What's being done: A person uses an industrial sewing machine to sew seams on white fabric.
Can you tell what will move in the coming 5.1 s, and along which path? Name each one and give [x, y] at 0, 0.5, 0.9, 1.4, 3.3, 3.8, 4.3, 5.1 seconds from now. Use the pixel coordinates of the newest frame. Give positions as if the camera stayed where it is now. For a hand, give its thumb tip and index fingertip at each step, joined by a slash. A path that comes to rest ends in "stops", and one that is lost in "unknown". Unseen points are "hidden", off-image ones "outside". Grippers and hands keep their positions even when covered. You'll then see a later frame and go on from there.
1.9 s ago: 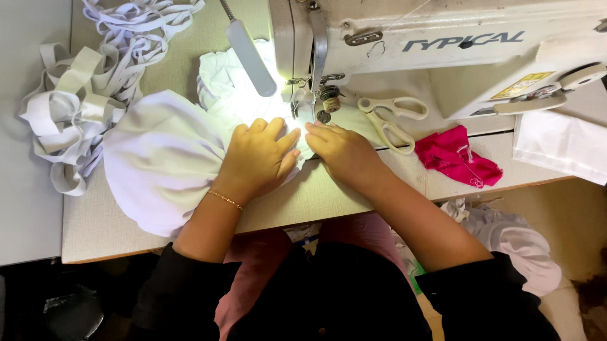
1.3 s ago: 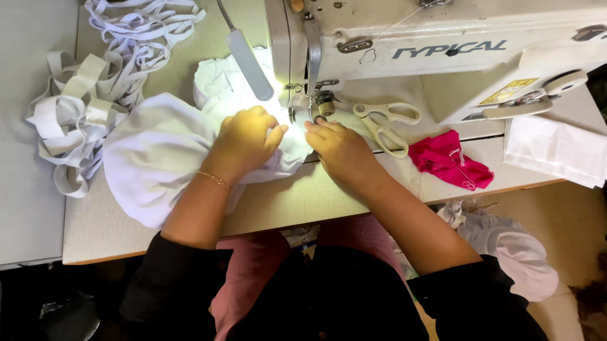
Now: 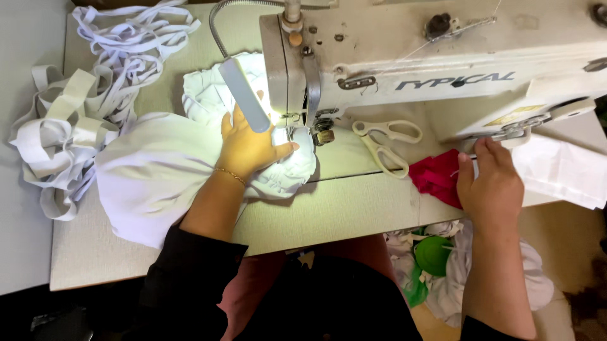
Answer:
white garment with gathered elastic waistband: [197, 153] [198, 154] [197, 156] [196, 157] [198, 152] [199, 150] [190, 148] [183, 145]
left hand: [297, 148]/[271, 138] [299, 161]/[285, 129] [297, 157]/[275, 135] [301, 164]/[282, 130] [299, 152]/[280, 120] [302, 148]/[278, 121] [294, 147]/[272, 108] [290, 161]/[272, 118]
right hand: [465, 158]/[480, 142] [473, 158]/[506, 129] [473, 160]/[506, 131] [462, 163]/[496, 135] unknown

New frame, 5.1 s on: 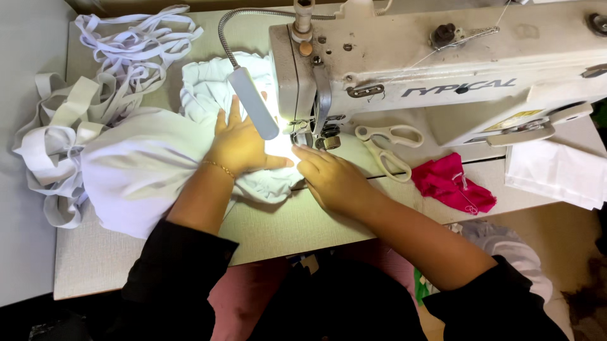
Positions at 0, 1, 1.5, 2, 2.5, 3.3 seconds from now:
white garment with gathered elastic waistband: [188, 150] [185, 145] [182, 149] [202, 172] [200, 163] [202, 159]
left hand: [293, 165]/[275, 122] [287, 163]/[272, 118] [271, 157]/[262, 136] [276, 217]/[264, 201] [277, 201]/[266, 187] [299, 172]/[271, 131]
right hand: [306, 180]/[298, 170] [303, 178]/[293, 171] [305, 186]/[294, 177] [295, 216]/[288, 204] [298, 207]/[300, 205] outside

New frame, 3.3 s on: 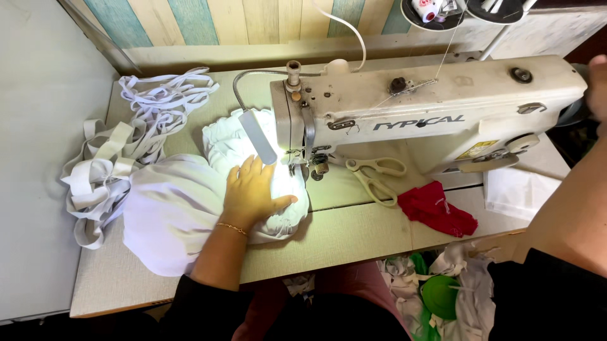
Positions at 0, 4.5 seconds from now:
left hand: [295, 201]/[271, 166] [281, 199]/[268, 192]
right hand: [598, 52]/[588, 66] [586, 124]/[582, 115]

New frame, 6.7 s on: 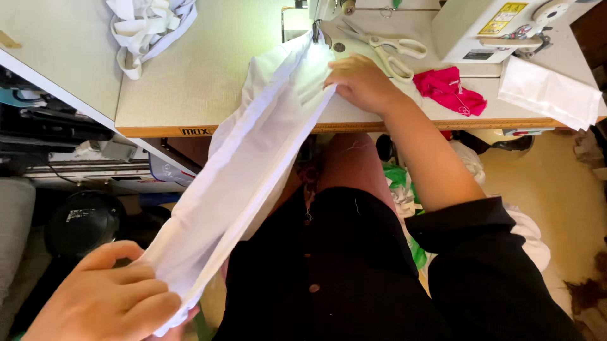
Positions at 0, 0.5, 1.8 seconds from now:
white garment with gathered elastic waistband: [249, 161] [267, 150] [270, 139]
left hand: [184, 300]/[144, 322] [285, 296]/[237, 288] [252, 262]/[250, 200]
right hand: [338, 88]/[326, 89] [277, 236]/[263, 229] [284, 206]/[293, 203]

